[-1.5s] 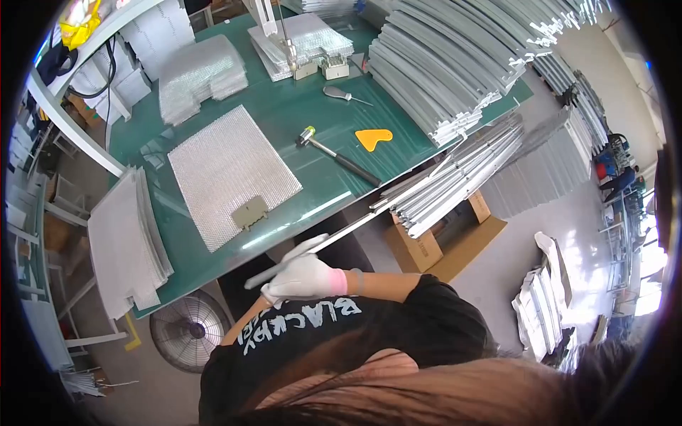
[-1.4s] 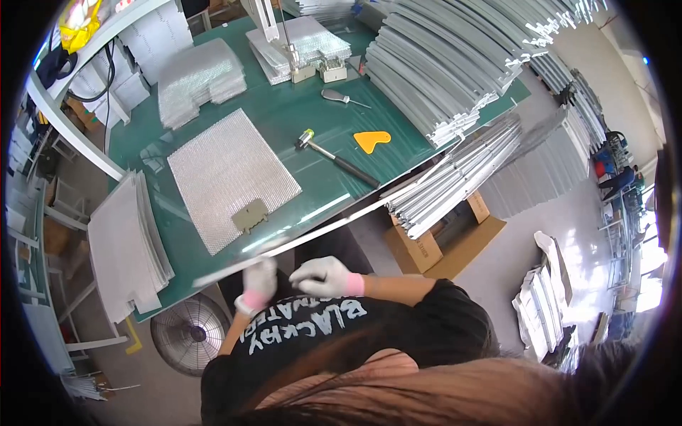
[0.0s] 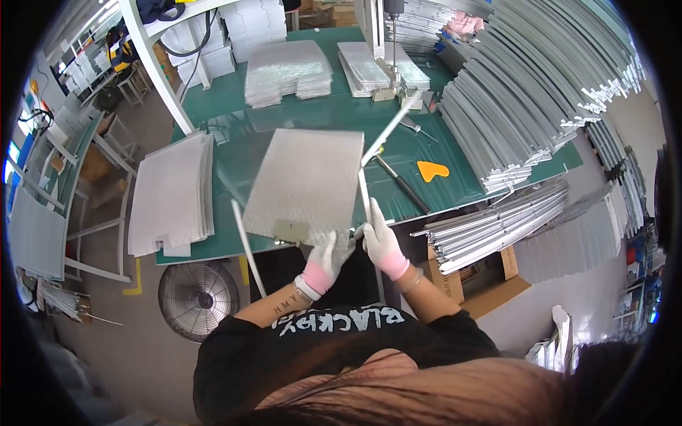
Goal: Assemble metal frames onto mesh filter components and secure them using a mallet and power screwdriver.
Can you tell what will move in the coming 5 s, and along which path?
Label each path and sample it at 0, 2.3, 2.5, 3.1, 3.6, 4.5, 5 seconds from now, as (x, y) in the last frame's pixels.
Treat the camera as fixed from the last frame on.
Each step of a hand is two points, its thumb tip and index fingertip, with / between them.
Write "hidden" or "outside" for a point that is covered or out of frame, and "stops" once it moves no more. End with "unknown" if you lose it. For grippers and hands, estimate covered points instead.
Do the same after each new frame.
aluminium frame strip: (364, 194) (375, 186) (374, 163) (387, 105) (375, 111) (377, 130) (361, 145)
mesh filter panel with latch: (308, 186) (276, 135) (252, 112) (283, 8) (282, 58) (292, 156) (288, 160)
left hand: (330, 232)/(343, 226) (226, 221)/(221, 201) (195, 225)/(198, 210) (211, 135)/(208, 125) (234, 161)/(233, 152) (238, 184)/(236, 174) (209, 165)/(212, 149)
right hand: (367, 225)/(370, 201) (366, 186)/(356, 174) (364, 164)/(366, 173) (362, 107)/(378, 126) (351, 130)/(350, 122) (353, 151)/(351, 141) (374, 113)/(367, 109)

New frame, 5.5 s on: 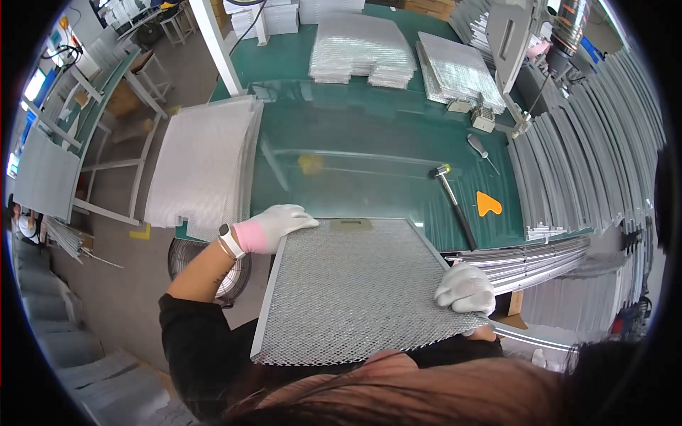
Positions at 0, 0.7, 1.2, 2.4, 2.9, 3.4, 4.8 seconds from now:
aluminium frame strip: (430, 248) (432, 247) (458, 201) (430, 234) (474, 205) (445, 200) (455, 200)
mesh filter panel with latch: (357, 290) (354, 286) (366, 190) (360, 283) (364, 218) (364, 171) (362, 168)
left hand: (301, 242)/(319, 224) (383, 225)/(389, 215) (266, 193)/(258, 178) (303, 249)/(323, 226) (281, 241)/(288, 214) (272, 148)/(263, 138) (255, 120)/(263, 107)
right hand: (455, 332)/(453, 311) (462, 324)/(454, 300) (476, 173)/(460, 164) (475, 305)/(455, 287) (479, 202)/(464, 199) (462, 146)/(464, 134) (455, 138)/(439, 117)

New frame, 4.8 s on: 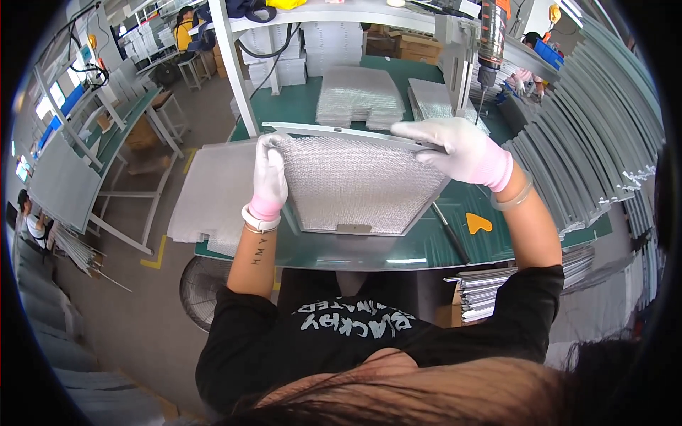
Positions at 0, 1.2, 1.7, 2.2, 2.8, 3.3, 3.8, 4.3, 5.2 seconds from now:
aluminium frame strip: (430, 201) (425, 208) (421, 209) (417, 209) (424, 184) (353, 150) (355, 150) (350, 153) (361, 145)
mesh filter panel with latch: (356, 181) (352, 191) (348, 188) (345, 186) (346, 178) (337, 176) (347, 177) (342, 181) (349, 175)
black-handled mallet: (445, 226) (445, 226) (445, 226) (445, 226) (445, 226) (468, 213) (481, 212) (466, 218) (449, 220)
orange power screwdriver with screw feeder: (491, 37) (491, 37) (491, 37) (491, 37) (491, 37) (491, 37) (491, 37) (491, 37) (530, 79)
left hand: (277, 148)/(283, 139) (297, 159)/(285, 138) (299, 146)/(275, 128) (282, 150)/(273, 126) (269, 138)/(262, 118) (423, 190)/(437, 172) (432, 201)/(422, 177) (437, 201)/(420, 183) (438, 184)/(424, 186)
right hand: (423, 151)/(407, 136) (372, 162)/(337, 134) (377, 155)/(338, 131) (375, 158)/(336, 133) (453, 182)/(452, 166) (468, 242)/(472, 217) (494, 250)/(493, 214) (470, 242)/(472, 211) (565, 22)/outside

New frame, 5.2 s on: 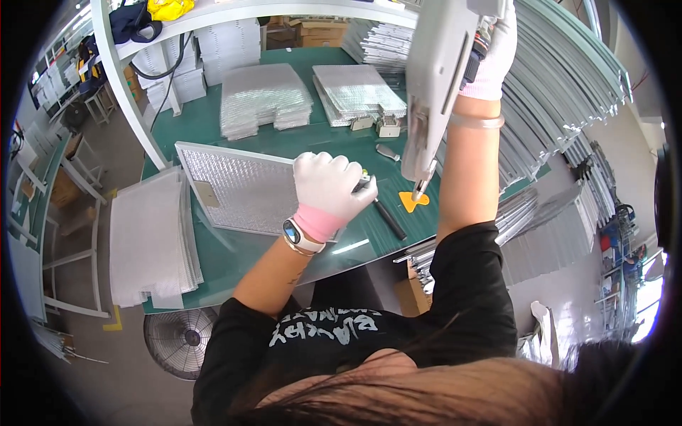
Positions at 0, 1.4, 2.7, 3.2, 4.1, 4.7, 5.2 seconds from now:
aluminium frame strip: (272, 158) (269, 160) (268, 159) (262, 188) (394, 275) (400, 294) (396, 290)
mesh filter panel with latch: (266, 194) (262, 195) (265, 192) (262, 202) (336, 280) (376, 302) (375, 301)
orange power screwdriver with screw feeder: (464, 53) (389, 64) (417, 62) (445, 57) (444, 117) (461, 176) (443, 201)
left hand: (365, 179)/(351, 186) (368, 185)/(367, 173) (362, 192)/(350, 194) (357, 226)/(344, 231) (326, 242)/(315, 236) (364, 293)/(369, 275) (360, 293)/(364, 276)
right hand: outside (426, 34)/(385, 32) (442, 54)/(380, 31) outside (442, 67)/(419, 63) (475, 136)/(432, 104) (452, 194)/(413, 142)

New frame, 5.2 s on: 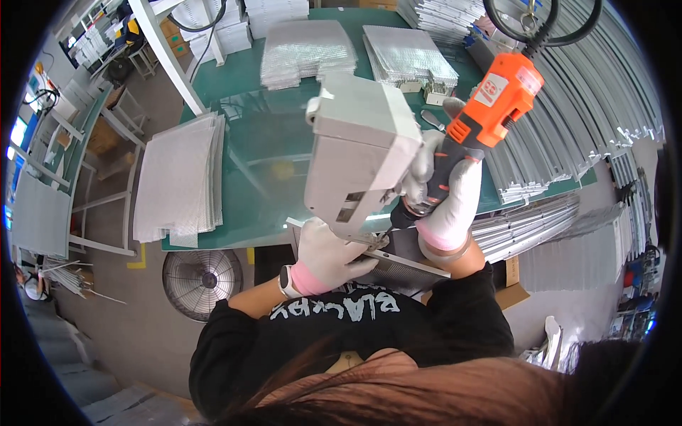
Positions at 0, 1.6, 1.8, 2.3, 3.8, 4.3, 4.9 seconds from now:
aluminium frame strip: (410, 264) (385, 157) (400, 228) (557, 135) hidden hidden hidden
mesh filter panel with latch: (386, 271) (323, 169) (347, 199) (552, 130) hidden hidden hidden
orange power screwdriver with screw feeder: (453, 154) outside outside stops
fine notched mesh sheet: (173, 179) (173, 179) (173, 179) (175, 176) (306, 167) (313, 168) (313, 168)
shiny notched mesh sheet: (306, 47) (306, 47) (306, 47) (306, 47) (306, 47) (307, 46) (325, 22)
left hand: (372, 259)/(380, 241) (320, 100)/(305, 100) (363, 146)/(342, 137) (198, 224)/(186, 202) (326, 200)/(314, 186) (303, 193)/(290, 167) (303, 191)/(290, 166)
right hand: (478, 159)/(444, 98) outside (408, 131)/(392, 83) (614, 237)/(629, 215) (352, 179)/(347, 162) (345, 54)/(361, 52) (361, 16)/(368, 7)

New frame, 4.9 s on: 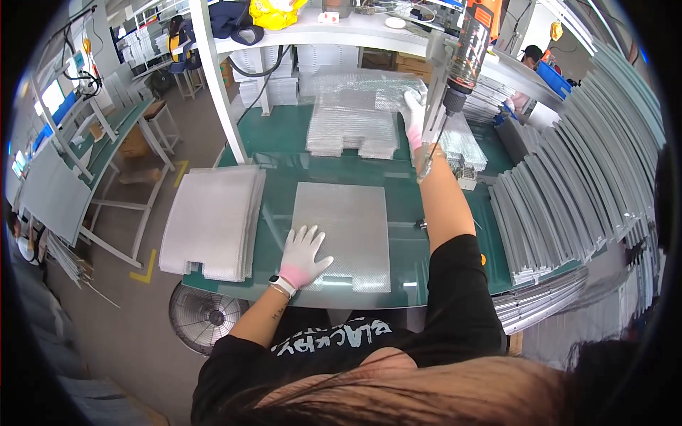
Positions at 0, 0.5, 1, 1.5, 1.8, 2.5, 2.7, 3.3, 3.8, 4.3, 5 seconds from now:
shiny notched mesh sheet: (357, 98) (339, 119) (346, 125) (342, 252) (341, 246) (337, 251) (335, 252) (342, 243) stops
coarse diamond mesh sheet: (460, 141) (460, 141) (460, 141) (460, 141) (460, 141) (460, 141) (460, 141) (424, 127) (426, 127) (322, 218) (342, 260)
left hand: (323, 261)/(313, 236) (330, 270)/(317, 244) (320, 264)/(310, 240) (306, 282)/(281, 255) (309, 276)/(285, 250) (308, 276)/(285, 252) (306, 277)/(283, 253) (310, 269)/(304, 247) (310, 270)/(304, 248) (315, 273)/(305, 247) (317, 263)/(300, 237)
right hand: (391, 97)/(396, 87) (378, 114)/(384, 103) (408, 123)/(410, 109) (396, 295)/(398, 262) (384, 282)/(392, 256) (376, 283)/(384, 255) (376, 282)/(384, 255) (414, 148)/(431, 147) (443, 125)/(459, 123) (344, 301)/(367, 258) (384, 257)/(397, 231)

